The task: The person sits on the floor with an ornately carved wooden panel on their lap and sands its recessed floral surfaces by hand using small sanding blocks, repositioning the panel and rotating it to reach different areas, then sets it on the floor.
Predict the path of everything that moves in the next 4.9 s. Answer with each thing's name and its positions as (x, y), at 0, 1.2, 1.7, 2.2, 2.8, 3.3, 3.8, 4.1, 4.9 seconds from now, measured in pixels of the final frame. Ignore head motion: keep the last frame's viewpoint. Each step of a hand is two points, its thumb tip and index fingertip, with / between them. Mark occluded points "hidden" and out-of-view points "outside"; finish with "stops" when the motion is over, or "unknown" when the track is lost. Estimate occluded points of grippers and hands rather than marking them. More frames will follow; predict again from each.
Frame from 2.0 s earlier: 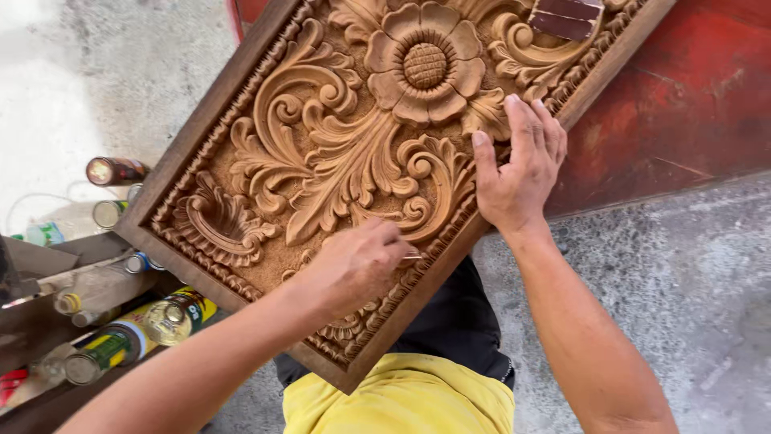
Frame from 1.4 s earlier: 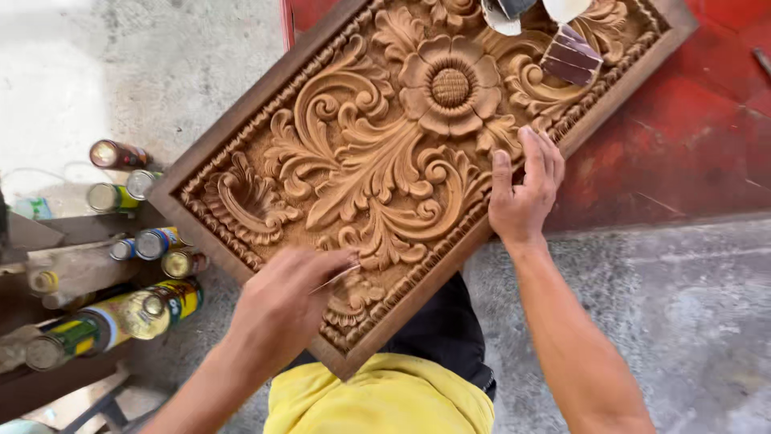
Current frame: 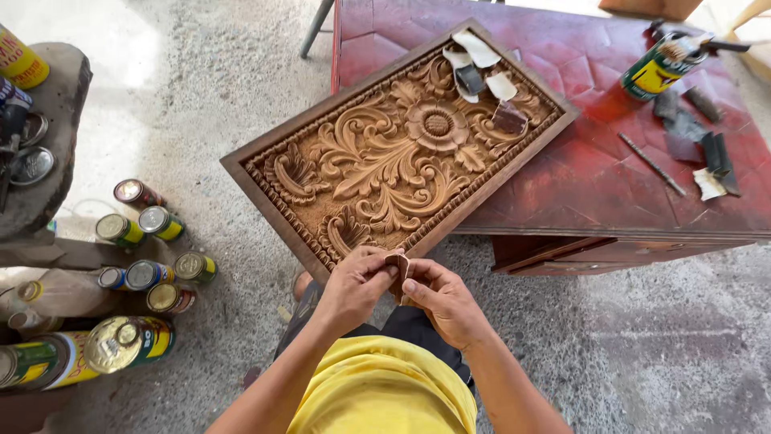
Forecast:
small folded dark brown sandpaper: (398, 270) (403, 294) (402, 307) (403, 316) (387, 322) (394, 324) (390, 301) (448, 234) (343, 189)
left hand: (391, 272)/(399, 265) (404, 296)/(409, 282) (392, 302)/(393, 303) (390, 311)/(392, 309) (366, 318)/(368, 313) (365, 324)/(368, 307) (371, 285)/(372, 284) (280, 144)/(258, 136) (340, 195)/(345, 191)
right hand: (411, 282)/(401, 268) (414, 308)/(413, 287) (395, 325)/(396, 312) (395, 326)/(391, 322) (378, 336)/(373, 330) (385, 330)/(386, 326) (382, 314)/(379, 315) (436, 235)/(450, 228) (346, 233)/(358, 210)

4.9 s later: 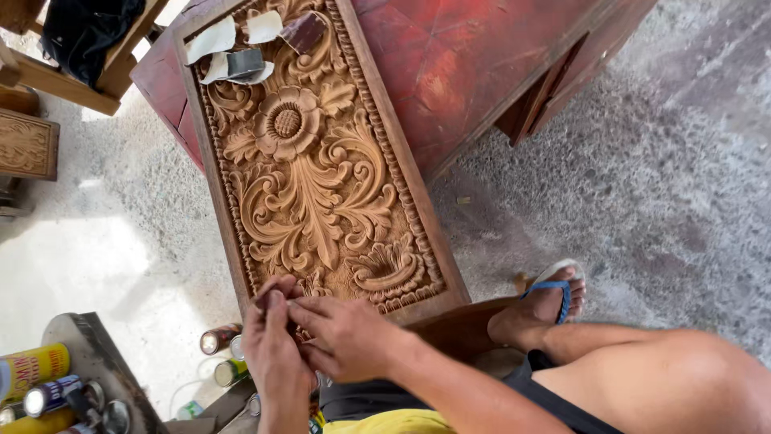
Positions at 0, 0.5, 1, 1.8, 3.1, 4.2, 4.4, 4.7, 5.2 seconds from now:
small folded dark brown sandpaper: (270, 293) (354, 203) (356, 206) (340, 205) (370, 190) (373, 169) stops
left hand: (276, 296)/(282, 281) (363, 201)/(361, 197) (367, 200)/(363, 199) (355, 205)/(351, 199) (375, 181)/(370, 185) (383, 162)/(374, 169) (381, 164)/(376, 173) (385, 163)/(378, 169) (389, 142)/(383, 154)
right hand: (306, 330)/(294, 303) (391, 118)/(410, 94) (366, 133)/(394, 102) (365, 130)/(394, 102) (368, 126)/(393, 98) (369, 120)/(394, 92) (371, 118)/(397, 91) stops

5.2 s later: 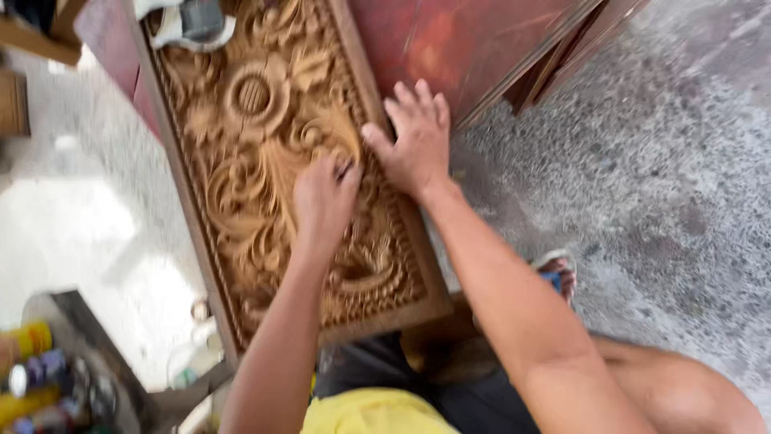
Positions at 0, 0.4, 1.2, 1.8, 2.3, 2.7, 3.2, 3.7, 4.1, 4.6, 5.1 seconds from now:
small folded dark brown sandpaper: (345, 168) (348, 161) (344, 189) (349, 178) (340, 187) (351, 158) (352, 180) (314, 193) (340, 190) (364, 155) (356, 156)
left hand: (365, 132)/(359, 145) (360, 144)/(359, 148) (355, 162)/(346, 171) (358, 171)/(347, 175) (359, 170)/(354, 169) (361, 153)/(353, 165) (362, 171)/(354, 174) (332, 189)/(327, 186) (362, 171)/(358, 174) (368, 146)/(361, 149) (369, 134)/(358, 137)

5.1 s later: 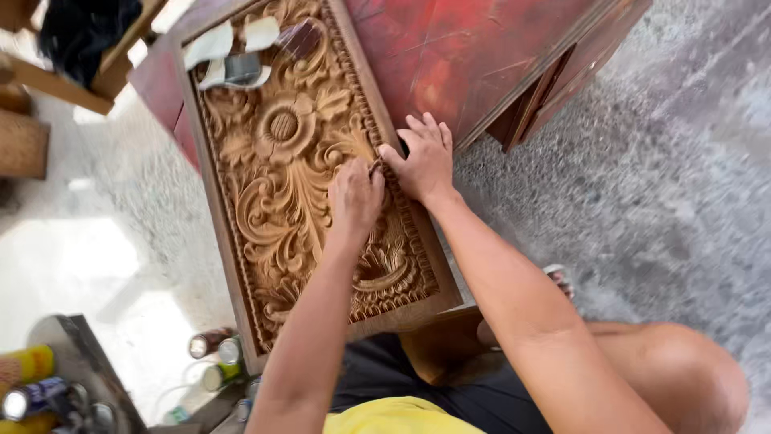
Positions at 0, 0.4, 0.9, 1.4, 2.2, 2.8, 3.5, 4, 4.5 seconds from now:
carved wooden floral panel: (301, 169) (283, 173) (243, 204) (285, 190) (282, 188) (281, 189) (280, 188) (282, 188) (288, 184)
small folded dark brown sandpaper: (375, 168) (268, 334) (346, 307) (337, 232) (344, 230) (345, 229) (333, 231) (353, 208) (342, 230)
left hand: (386, 149)/(377, 152) (274, 307)/(266, 308) (341, 344)/(309, 315) (200, 282)/(164, 288) (197, 278)/(167, 284) (199, 282)/(169, 285) stops
right hand: (366, 134)/(391, 110) (414, 232)/(433, 230) (356, 321)/(355, 300) (334, 240)/(344, 233) (333, 240)/(344, 233) (328, 240)/(340, 232) (324, 237)/(335, 231) (338, 229)/(350, 218) (342, 235)/(357, 230)

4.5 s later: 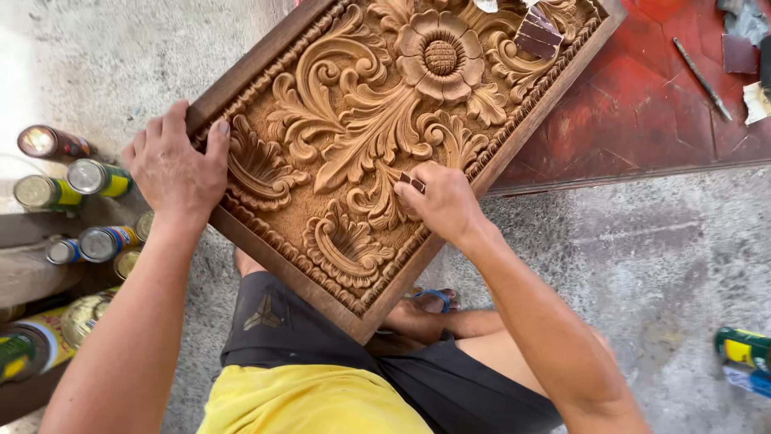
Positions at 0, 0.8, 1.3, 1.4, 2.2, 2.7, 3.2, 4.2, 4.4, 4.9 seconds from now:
carved wooden floral panel: (404, 102) (405, 101) (403, 99) (405, 102) (403, 102) (399, 101) (401, 70) (409, 69) stops
small folded dark brown sandpaper: (411, 183) (407, 194) (428, 198) (418, 184) (410, 195) (483, 209) (420, 178) (376, 145) (379, 147) (413, 124)
left hand: (226, 114)/(182, 91) (226, 117)/(183, 91) (224, 122)/(185, 97) (223, 121)/(183, 98) (219, 121)/(177, 95) (303, 241)/(217, 226) (247, 95)/(181, 19) (239, 105)/(172, 54) stops
right hand: (410, 189)/(421, 194) (412, 197)/(424, 191) (419, 202)/(424, 196) (418, 195)/(422, 189) (419, 195)/(423, 191) (471, 214)/(480, 205) (410, 183)/(413, 179) (367, 154)/(384, 154) (364, 155)/(379, 149) (387, 145)/(397, 142)

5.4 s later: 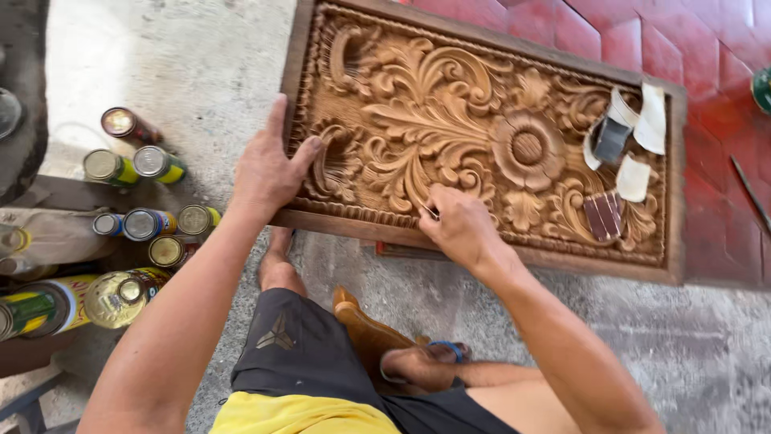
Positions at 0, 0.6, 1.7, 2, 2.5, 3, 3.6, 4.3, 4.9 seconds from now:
carved wooden floral panel: (479, 139) (480, 141) (474, 147) (492, 144) (495, 146) (493, 149) (553, 198) (544, 198) (534, 189)
small folded dark brown sandpaper: (431, 212) (457, 209) (424, 193) (443, 209) (443, 215) (464, 202) (434, 267) (466, 238) (469, 243)
left hand: (324, 137)/(279, 86) (322, 140)/(278, 90) (315, 132)/(265, 79) (330, 131)/(290, 86) (330, 144)/(292, 96) (321, 149)/(274, 110) (447, 264)/(443, 259) (480, 245)/(467, 232) (479, 246)/(466, 242)
right hand: (419, 207)/(433, 206) (439, 208)/(446, 207) (415, 199)/(430, 192) (438, 211)/(443, 205) (441, 215)/(447, 213) (457, 212)/(464, 208) (461, 322)/(496, 282) (553, 244)/(579, 228) (540, 245)/(566, 227)

